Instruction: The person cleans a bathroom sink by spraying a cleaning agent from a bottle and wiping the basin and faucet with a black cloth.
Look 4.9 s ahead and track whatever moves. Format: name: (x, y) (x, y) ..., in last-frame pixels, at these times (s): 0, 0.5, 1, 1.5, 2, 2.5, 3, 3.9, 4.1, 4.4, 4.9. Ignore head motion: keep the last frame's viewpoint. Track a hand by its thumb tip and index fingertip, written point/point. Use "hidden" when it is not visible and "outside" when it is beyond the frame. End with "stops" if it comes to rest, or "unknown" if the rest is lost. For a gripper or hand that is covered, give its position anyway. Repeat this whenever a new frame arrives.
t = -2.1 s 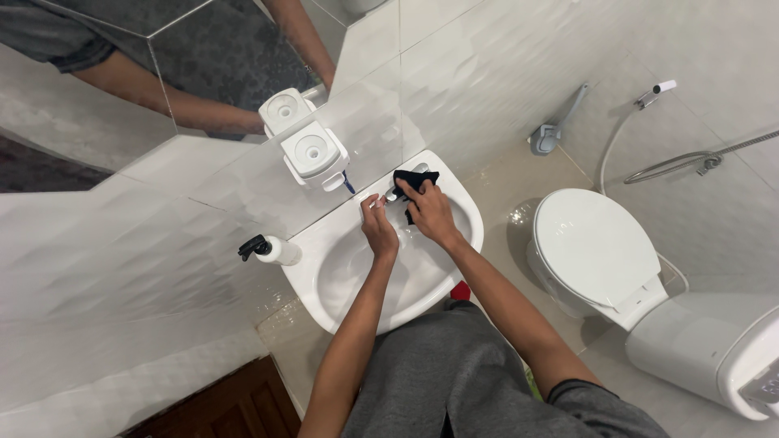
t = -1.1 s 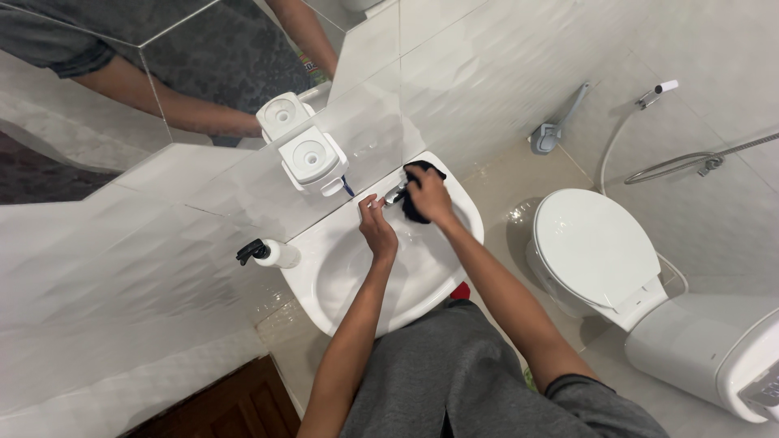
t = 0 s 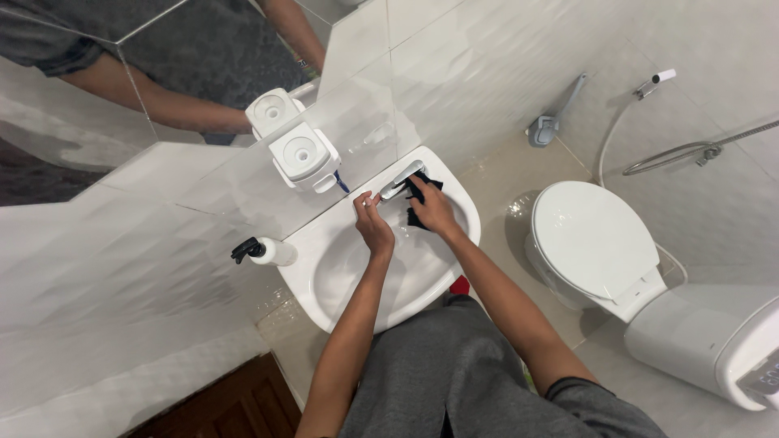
black cloth: (420, 198) (407, 201) (434, 206) (407, 196) (425, 221) (416, 187) (419, 235) (443, 215) (451, 211) (448, 208) (440, 199)
left hand: (366, 200)/(371, 193) (362, 201)/(368, 192) (367, 198)/(370, 193) (369, 198)/(372, 191) (367, 200)/(370, 195) (369, 200)/(372, 193) (365, 211)/(371, 207) (426, 200)/(425, 199) (425, 199)/(425, 196) (423, 204)/(420, 204) (436, 202)/(435, 201)
right hand: (413, 202)/(412, 174) (406, 217)/(392, 186) (435, 188)/(432, 168) (402, 210)/(391, 181) (422, 213)/(427, 191) (407, 202)/(405, 182) (421, 230)/(409, 216) (463, 221)/(464, 201) (484, 215)/(482, 195) (484, 190)/(492, 171) (447, 196)/(461, 195)

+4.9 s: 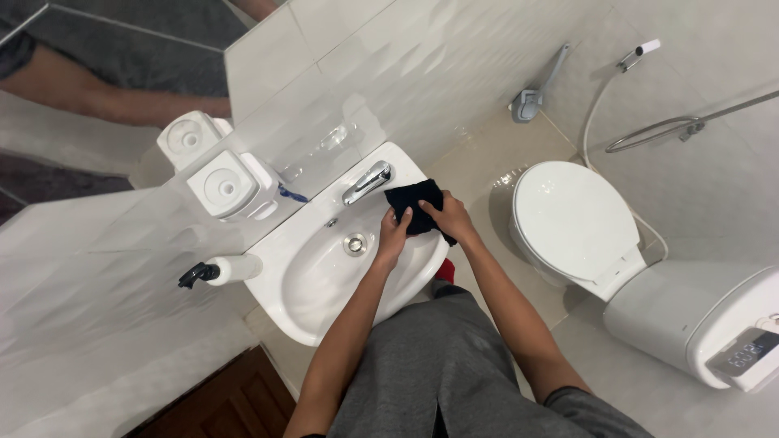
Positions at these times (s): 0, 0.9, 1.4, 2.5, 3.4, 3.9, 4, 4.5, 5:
black cloth: (415, 204) (420, 204) (445, 196) (424, 221) (404, 195) (421, 247) (419, 259) (416, 261) (419, 227)
left hand: (410, 209)/(411, 207) (416, 214)/(414, 201) (446, 203)/(445, 186) (398, 230)/(393, 223) (395, 232)/(381, 242) (394, 250)/(382, 239) (393, 260)/(387, 237) (385, 269)/(383, 242) (397, 245)/(391, 224)
right hand: (422, 203)/(438, 198) (429, 190)/(441, 179) (463, 179)/(461, 173) (421, 228)/(439, 212) (401, 211)/(421, 183) (412, 253)/(440, 247) (411, 262)/(441, 259) (409, 266)/(435, 260) (417, 235)/(433, 223)

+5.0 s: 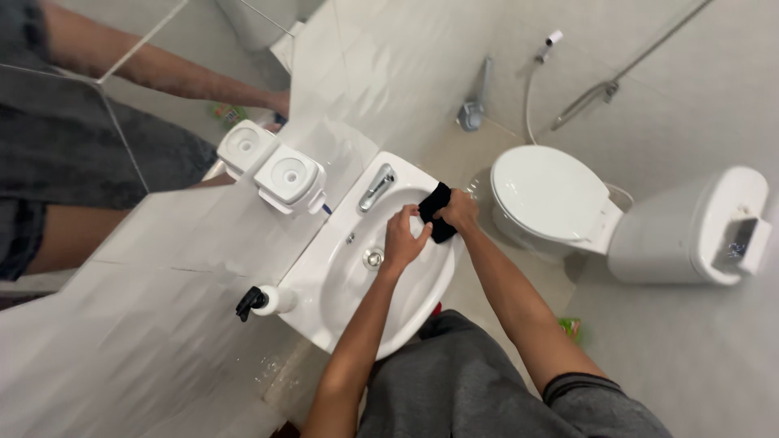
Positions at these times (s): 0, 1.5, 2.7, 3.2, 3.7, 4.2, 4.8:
black cloth: (436, 211) (455, 232) (438, 202) (434, 190) (457, 228) (448, 274) (451, 223)
left hand: (429, 224)/(416, 207) (428, 266)/(423, 258) (434, 220)/(428, 211) (442, 227)/(432, 221) (433, 284)/(426, 276) (426, 312)/(420, 301) (440, 255)/(434, 245)
right hand: (436, 218)/(447, 203) (453, 241)/(475, 215) (439, 212)/(444, 175) (437, 195)/(438, 165) (456, 232)/(473, 211) (436, 277)/(479, 258) (449, 227)/(468, 204)

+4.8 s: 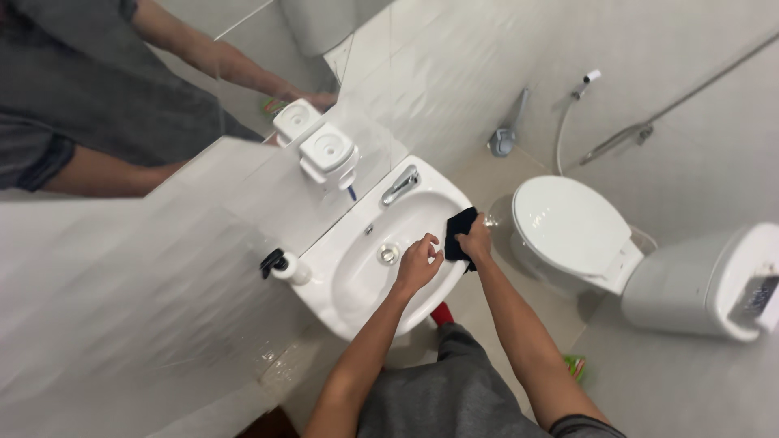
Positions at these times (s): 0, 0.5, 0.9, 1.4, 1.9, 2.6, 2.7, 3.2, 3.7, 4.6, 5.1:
black cloth: (459, 234) (429, 200) (444, 201) (390, 286) (406, 269) (368, 267) (362, 267) (401, 245) (427, 210) (433, 240) (433, 244)
left hand: (442, 254)/(438, 243) (436, 228)/(428, 223) (430, 254)/(422, 249) (384, 312)/(377, 313) (374, 293)/(340, 300) (357, 307)/(332, 301) (355, 308)/(332, 301) (362, 299)/(336, 298) (398, 259)/(367, 256) (412, 247)/(384, 242) (398, 253)/(374, 246)
right hand: (456, 236)/(478, 218) (433, 211)/(439, 174) (446, 232)/(441, 205) (397, 297)/(394, 290) (402, 293)/(395, 269) unknown

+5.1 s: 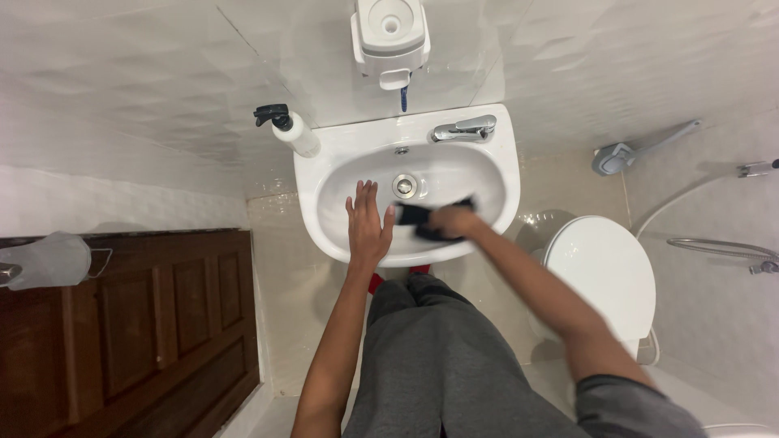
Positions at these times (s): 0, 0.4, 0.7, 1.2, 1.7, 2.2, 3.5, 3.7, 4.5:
black cloth: (433, 220) (442, 166) (380, 165) (446, 201) (434, 209) (373, 225) (328, 213) (335, 204) (336, 164)
white spray bottle with black trigger: (290, 130) (290, 130) (290, 130) (290, 130) (290, 130) (290, 130) (290, 130) (302, 131) (380, 152)
left hand: (390, 208)/(374, 184) (398, 214)/(382, 192) (393, 222)/(375, 199) (388, 226)/(370, 204) (362, 221)/(342, 202) (346, 225)/(327, 202) (310, 208)/(284, 200) (341, 206)/(301, 190) (358, 180)/(310, 139)
right hand: (441, 231)/(424, 229) (458, 180)/(441, 154) (408, 182)/(383, 159) (450, 227)/(453, 218) (455, 223)/(431, 215) (369, 229)/(367, 222) (311, 162)/(332, 135) (298, 151)/(325, 120) (365, 166)/(386, 148)

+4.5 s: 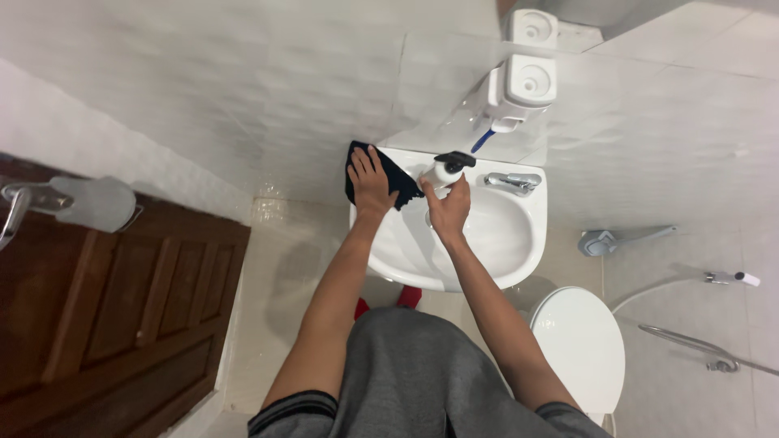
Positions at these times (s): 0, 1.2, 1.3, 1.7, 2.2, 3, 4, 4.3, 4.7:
black cloth: (380, 176) (374, 194) (375, 188) (374, 182) (367, 214) (366, 220) (366, 224) (372, 215) (377, 177)
white spray bottle with black trigger: (446, 173) (437, 157) (432, 162) (420, 157) (412, 142) stops
left hand: (395, 196)/(364, 149) (373, 205)/(351, 168) (384, 194)/(354, 156) (385, 200)/(347, 155) (369, 214)/(343, 194) (365, 221)/(348, 209) (367, 224)/(345, 209) (370, 213)/(354, 194) (385, 193)/(352, 144)
right hand: (421, 183)/(441, 172) (418, 169)/(436, 160) (413, 171)/(432, 163) (402, 167)/(419, 158) (402, 169)/(444, 151) (395, 208)/(406, 199) (387, 218)/(389, 215) (391, 227)/(387, 231) (408, 213)/(409, 210)

